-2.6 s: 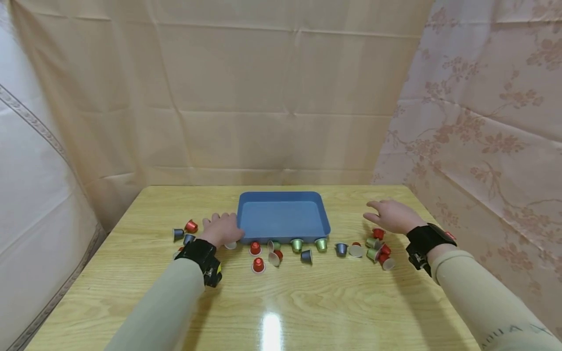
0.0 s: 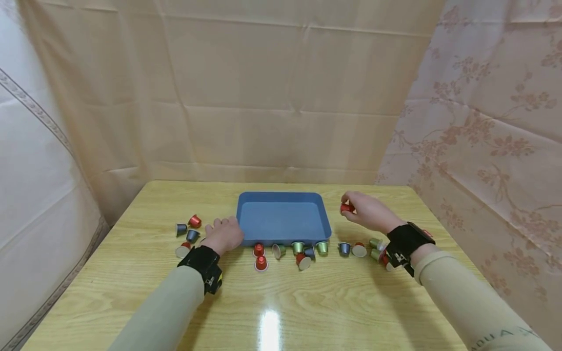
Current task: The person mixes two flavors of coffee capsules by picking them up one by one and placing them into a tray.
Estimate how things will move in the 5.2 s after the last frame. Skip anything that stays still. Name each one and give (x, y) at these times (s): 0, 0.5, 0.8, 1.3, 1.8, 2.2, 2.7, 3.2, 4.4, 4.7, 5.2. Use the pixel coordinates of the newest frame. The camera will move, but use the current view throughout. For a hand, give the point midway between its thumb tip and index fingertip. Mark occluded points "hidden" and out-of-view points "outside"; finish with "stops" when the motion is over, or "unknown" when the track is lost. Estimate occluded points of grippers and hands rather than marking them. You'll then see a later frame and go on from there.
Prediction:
red coffee capsule: (347, 209) (323, 217) (321, 225) (320, 230) (320, 231) (318, 234) stops
right hand: (343, 210) (322, 222) (318, 229) (317, 234) (317, 234) (317, 235) (320, 226) (344, 223) (382, 250) stops

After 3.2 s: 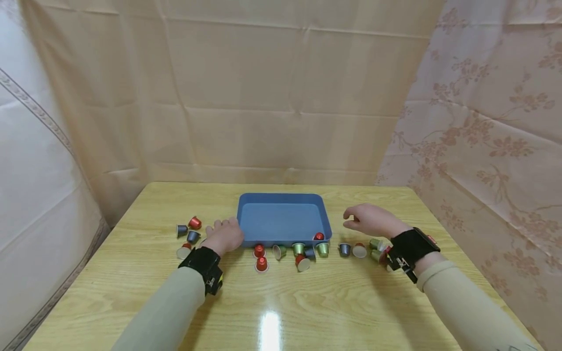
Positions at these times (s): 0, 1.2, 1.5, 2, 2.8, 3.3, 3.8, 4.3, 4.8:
red coffee capsule: hidden (390, 249) (390, 249) (391, 248) (393, 242) (379, 224) (353, 213) (331, 214) (313, 223)
right hand: (344, 224) (382, 251) (381, 252) (383, 252) (387, 245) (378, 224) (350, 213) (332, 217) (312, 224)

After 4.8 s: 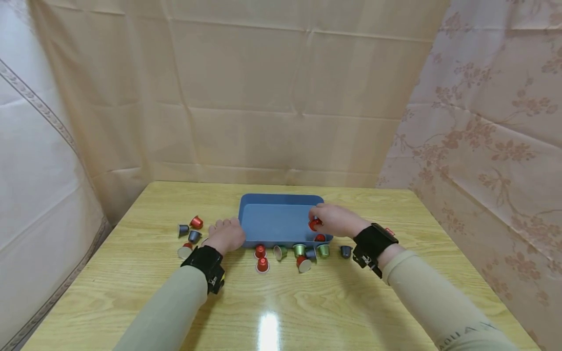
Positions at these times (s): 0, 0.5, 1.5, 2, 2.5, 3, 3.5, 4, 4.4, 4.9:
red coffee capsule: (314, 224) (307, 231) (307, 237) stops
right hand: (314, 226) (305, 232) (304, 238) (307, 234) (328, 231) (354, 230) (375, 231) (386, 242) (387, 251) (388, 260)

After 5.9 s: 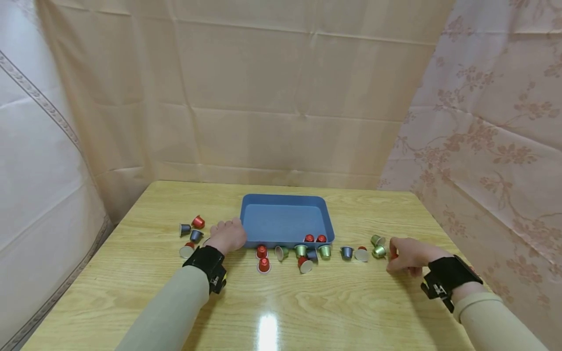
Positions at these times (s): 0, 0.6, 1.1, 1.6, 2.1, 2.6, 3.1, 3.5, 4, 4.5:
red coffee capsule: (393, 256) (389, 228) (371, 216) (352, 210) (329, 212) (311, 221) (303, 229) (301, 233) (300, 235) (296, 237)
right hand: (392, 263) (386, 233) (367, 221) (348, 215) (325, 215) (308, 223) (301, 231) (299, 235) stops

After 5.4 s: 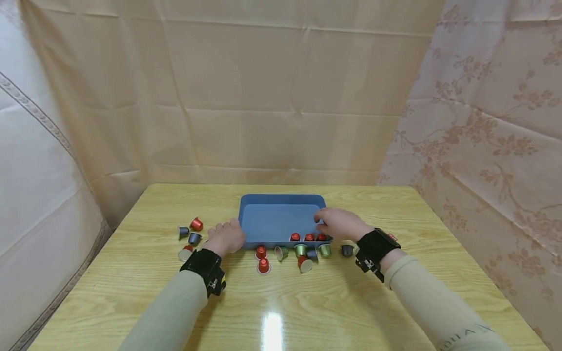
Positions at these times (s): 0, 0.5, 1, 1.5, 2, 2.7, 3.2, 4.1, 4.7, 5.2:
green coffee capsule: (378, 238) (378, 238) (378, 238) (378, 238) (379, 239) (381, 237) (373, 223) (333, 213) (321, 218) (319, 223)
right hand: (317, 226) (350, 227) (367, 233) (374, 236) (377, 240) (379, 242) (368, 224) (327, 218) (318, 222) (317, 224)

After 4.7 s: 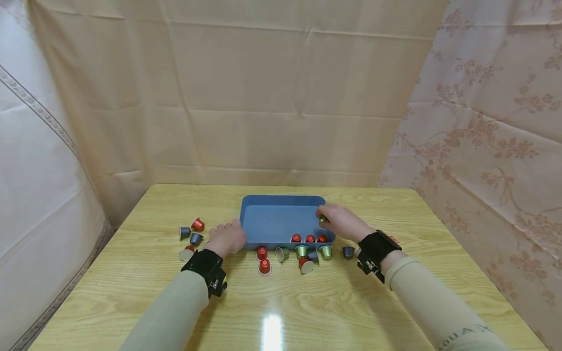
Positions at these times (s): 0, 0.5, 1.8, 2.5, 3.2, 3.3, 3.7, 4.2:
green coffee capsule: (322, 219) (320, 225) (319, 230) stops
green coffee capsule: (382, 255) (382, 255) (382, 255) (382, 255) (379, 248) (379, 248) (380, 247) (380, 239)
right hand: (319, 223) (318, 225) (345, 227) (364, 238) (374, 252) (376, 253) (379, 254) (377, 245)

